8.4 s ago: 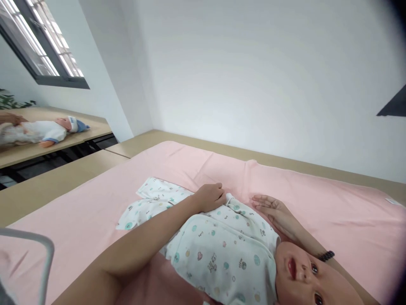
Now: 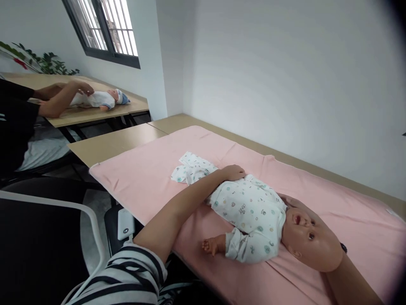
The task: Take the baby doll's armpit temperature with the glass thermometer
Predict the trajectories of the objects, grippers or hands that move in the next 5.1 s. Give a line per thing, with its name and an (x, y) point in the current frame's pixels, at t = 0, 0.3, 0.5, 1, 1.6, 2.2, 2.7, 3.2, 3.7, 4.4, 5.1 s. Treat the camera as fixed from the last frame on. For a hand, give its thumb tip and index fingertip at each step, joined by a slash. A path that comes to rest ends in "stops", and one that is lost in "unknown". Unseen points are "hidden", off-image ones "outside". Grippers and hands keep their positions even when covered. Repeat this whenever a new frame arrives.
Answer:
white patterned baby shirt: (249, 212) (249, 212) (249, 212) (249, 212) (250, 212) (251, 217) (262, 239) (252, 228) (254, 224) (257, 220) (256, 229)
left hand: (247, 175)/(241, 179) (246, 177)/(239, 181) (245, 178)/(240, 183) (245, 181)/(244, 180) (242, 198)/(246, 192) (233, 194)/(234, 193) (234, 219)/(236, 222) (235, 224)/(235, 217) unknown

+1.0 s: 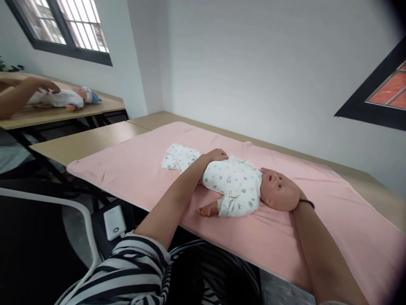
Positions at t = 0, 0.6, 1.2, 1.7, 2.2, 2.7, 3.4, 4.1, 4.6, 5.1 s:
white patterned baby shirt: (233, 181) (234, 177) (234, 178) (242, 183) (236, 184) (237, 182) (239, 179) (238, 184) stops
left hand: (228, 159)/(227, 160) (227, 167)/(229, 165) (219, 164)/(220, 166) (221, 171)/(223, 177) (223, 183)/(222, 181) unknown
right hand: (267, 177)/(261, 170) (267, 174)/(258, 173) (269, 181)/(259, 179) (276, 189)/(260, 182) (252, 211)/(242, 203) unknown

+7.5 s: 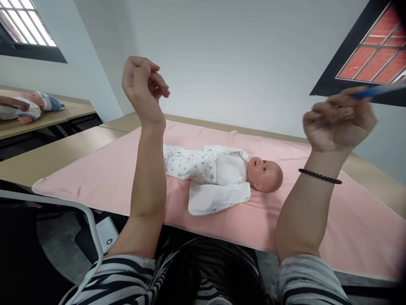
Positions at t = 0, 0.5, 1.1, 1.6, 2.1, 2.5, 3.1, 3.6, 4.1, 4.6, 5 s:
glass thermometer with blue end: (379, 90) (273, 116) (269, 116) (293, 99) outside (318, 76) (364, 87) (334, 67) (384, 59) (373, 64) (383, 73)
left hand: (145, 67)/(153, 75) (149, 70)/(157, 77) (218, 134)/(210, 137) (215, 159)/(211, 159) (222, 159)/(217, 158) (214, 175)/(209, 167) (220, 167)/(216, 163) (188, 161)/(191, 159) (191, 164)/(189, 158) (198, 159)/(198, 155) (196, 161)/(198, 157)
right hand: (352, 92)/(309, 98) (289, 114)/(293, 114) (298, 110)/(298, 110) (338, 97)/(333, 98) (400, 84)/(391, 90) (332, 94)/(337, 95) (352, 101)/(370, 102) (355, 90)/(363, 96) (393, 84)/(390, 94) (398, 81)/(391, 89) unknown

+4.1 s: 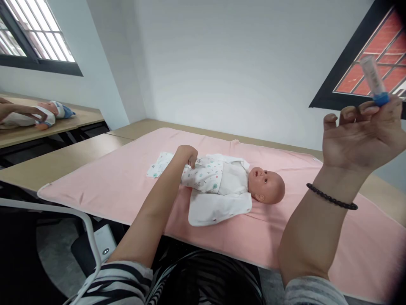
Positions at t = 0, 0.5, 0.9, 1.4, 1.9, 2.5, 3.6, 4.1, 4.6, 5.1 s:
glass thermometer with blue end: (374, 80) (364, 84) (374, 93) (387, 105) (342, 101) (388, 105) (304, 108) (273, 154) (262, 156) (249, 159)
left hand: (192, 172)/(191, 165) (199, 167)/(200, 163) (198, 169)/(200, 165) (194, 171)/(197, 169) (184, 168)/(189, 171) (186, 165)/(191, 163) (198, 167)/(204, 169) (210, 151)/(205, 152) (210, 158)/(209, 152) (213, 155)/(216, 149)

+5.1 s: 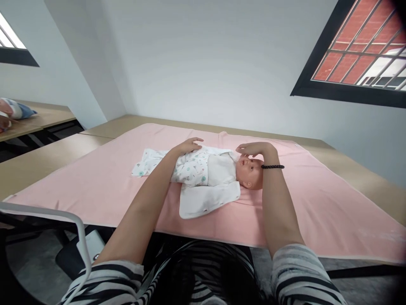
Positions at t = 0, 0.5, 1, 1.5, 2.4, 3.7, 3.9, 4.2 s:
glass thermometer with blue end: (236, 150) (224, 153) hidden hidden hidden hidden hidden hidden
left hand: (201, 149)/(204, 143) (200, 144)/(204, 135) (203, 145)/(206, 138) (209, 158)/(207, 154) (191, 167)/(196, 164) (201, 162)/(206, 162) (192, 162)/(200, 161) (208, 159)/(214, 156)
right hand: (237, 153)/(239, 155) (230, 159)/(228, 158) (229, 163)/(226, 156) (228, 160)/(228, 147) (231, 169)/(230, 169) (239, 168)/(237, 164) (238, 165)/(234, 162) (236, 167)/(232, 162)

